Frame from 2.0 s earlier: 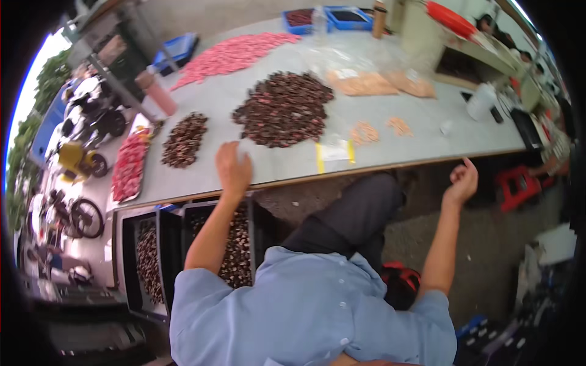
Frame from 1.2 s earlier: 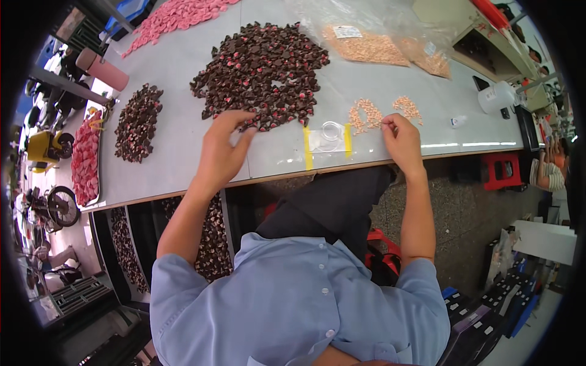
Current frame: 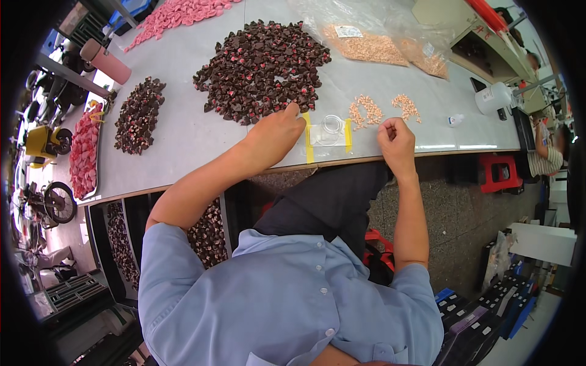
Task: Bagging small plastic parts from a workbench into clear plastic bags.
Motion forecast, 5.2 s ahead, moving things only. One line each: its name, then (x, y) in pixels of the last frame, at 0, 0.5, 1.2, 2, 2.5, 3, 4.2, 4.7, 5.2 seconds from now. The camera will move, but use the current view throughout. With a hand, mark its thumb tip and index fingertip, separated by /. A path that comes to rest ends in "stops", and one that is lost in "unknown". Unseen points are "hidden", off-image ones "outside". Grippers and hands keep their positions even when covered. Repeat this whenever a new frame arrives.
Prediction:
tiny beige plastic piece: hidden hidden (300, 155) (300, 159) (302, 158) (304, 157) hidden (320, 144) (304, 146)
left hand: (287, 132)/(291, 129) (300, 158)/(301, 157) (296, 156)/(298, 158) (296, 162)/(297, 159) (300, 160)/(299, 160) (301, 160)/(298, 159) (301, 150)/(307, 145) stops
right hand: (382, 127)/(384, 128) (326, 161)/(332, 160) (301, 158)/(306, 156) (306, 160)/(307, 158) (309, 159)/(309, 155) (309, 158)/(310, 155) (352, 124)/(353, 123) (328, 142)/(328, 139) (311, 147)/(312, 145)

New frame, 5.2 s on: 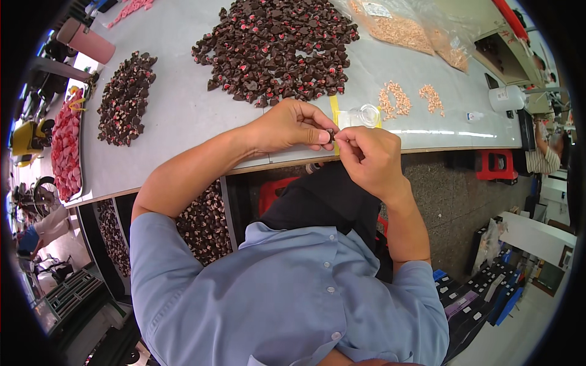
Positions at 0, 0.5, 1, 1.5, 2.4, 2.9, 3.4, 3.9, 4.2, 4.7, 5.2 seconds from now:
small dark brown plastic part: (331, 135) (330, 139) (322, 139) (327, 141) (328, 152) (330, 151) (332, 150) (334, 149) (336, 146) stops
tiny beige plastic piece: hidden hidden (427, 108) (408, 134) (333, 137) (330, 150) (333, 148) (348, 139) (356, 134) (371, 125) (341, 140)
left hand: (329, 137)/(334, 130) (326, 139)/(330, 134) (323, 139)/(323, 133) (324, 142)/(328, 137) (329, 143)/(328, 145) (328, 152)/(326, 151) (332, 151)/(328, 151) (331, 150)/(334, 147) (331, 146)/(336, 143) (332, 139)/(337, 139) (331, 140)/(336, 138)
right hand: (343, 138)/(346, 135) (429, 121)/(426, 116) (431, 113)/(434, 111) (412, 127)/(417, 125) (339, 147)/(343, 140) (338, 152)/(341, 147) (342, 151)/(343, 146) (389, 117)/(392, 117) (387, 115)/(390, 115) (380, 125)/(382, 125) (352, 141)/(353, 137)

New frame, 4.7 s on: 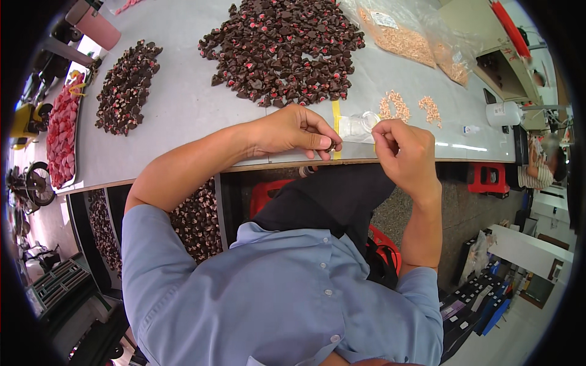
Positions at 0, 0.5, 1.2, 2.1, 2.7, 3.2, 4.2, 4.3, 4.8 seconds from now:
small dark brown plastic part: hidden hidden hidden hidden (196, 85) (237, 105) (329, 138) (332, 138) hidden
tiny beige plastic piece: (372, 132) (342, 144) hidden hidden hidden hidden hidden hidden hidden
left hand: (332, 143)/(337, 143) (331, 144)/(336, 143) (328, 150)/(329, 150) (163, 83)/(157, 67) (206, 89)/(204, 81) (250, 110)/(246, 106) (329, 139)/(330, 134) (332, 138)/(333, 133) (337, 147)/(337, 145)
right hand: (380, 132)/(382, 132) (352, 146)/(353, 143) (338, 144)/(349, 143) (434, 136)/(433, 147) (415, 131)/(417, 132) (394, 125)/(396, 123) (398, 129)/(399, 126) (397, 129)/(399, 127) (382, 147)/(386, 148)

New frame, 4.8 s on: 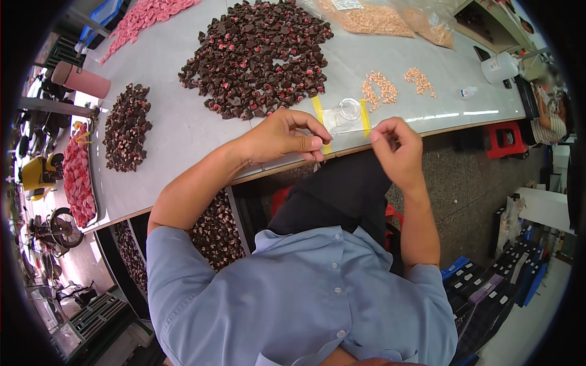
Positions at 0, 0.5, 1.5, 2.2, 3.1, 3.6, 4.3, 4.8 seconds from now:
tiny beige plastic piece: (370, 134) (326, 144) (332, 148) hidden (335, 130) hidden hidden hidden
left hand: (324, 143)/(326, 141) (324, 146)/(326, 147) (328, 151)/(328, 152) (326, 141)/(330, 136) (324, 130)/(330, 126) (322, 131)/(329, 126) stops
right hand: (373, 132)/(377, 132) (330, 146)/(335, 143) (342, 147)/(344, 145) (370, 108)/(373, 106) (346, 132)/(347, 129) (333, 134)/(336, 134) (429, 98)/(431, 95) (423, 99)/(426, 98)

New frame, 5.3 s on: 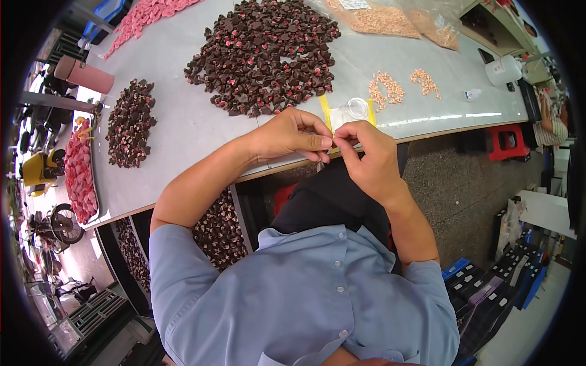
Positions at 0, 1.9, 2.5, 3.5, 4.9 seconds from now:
tiny beige plastic piece: hidden hidden hidden (438, 96) (330, 145)
left hand: (331, 141)/(331, 142) (334, 151)/(334, 153) (329, 139)/(329, 140) (319, 147)/(324, 139) (328, 151)/(326, 154)
right hand: (340, 138)/(344, 133) (350, 146)/(351, 142) (355, 159)/(356, 158) (440, 100)/(442, 94) (337, 146)/(340, 139)

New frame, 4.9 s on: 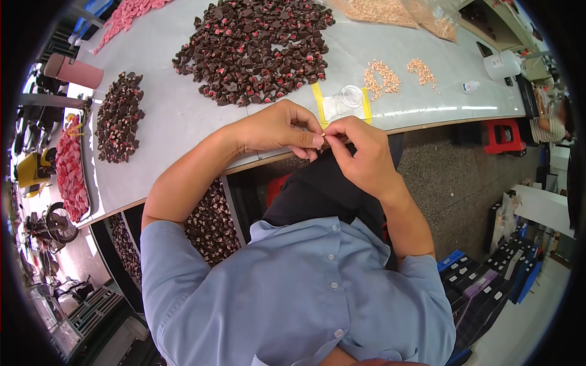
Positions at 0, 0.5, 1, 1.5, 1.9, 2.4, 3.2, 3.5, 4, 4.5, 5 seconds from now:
small dark brown plastic part: hidden hidden hidden hidden (328, 141) (331, 130) (328, 127) (325, 129) (317, 138) (320, 119) hidden
tiny beige plastic piece: (323, 135) (320, 143) (321, 144) (363, 116) hidden hidden (331, 124) hidden hidden hidden hidden
left hand: (321, 142)/(319, 144) (318, 147)/(318, 150) (320, 150)/(318, 153) (324, 146)/(326, 144) (323, 143)/(331, 140) (326, 130)/(331, 126) (323, 125)/(330, 121) (321, 128)/(328, 123) (316, 135)/(319, 133) (308, 117)/(313, 110) (126, 100)/(115, 90)
right hand: (331, 136)/(333, 129) (330, 143)/(331, 139) (331, 144)/(331, 141) (370, 116)/(370, 112) (376, 94)/(377, 91) (374, 95)/(375, 91) (342, 122)/(344, 121) (337, 123)/(339, 121) (332, 123)/(343, 117) (422, 120)/(423, 119) (429, 115)/(429, 117)

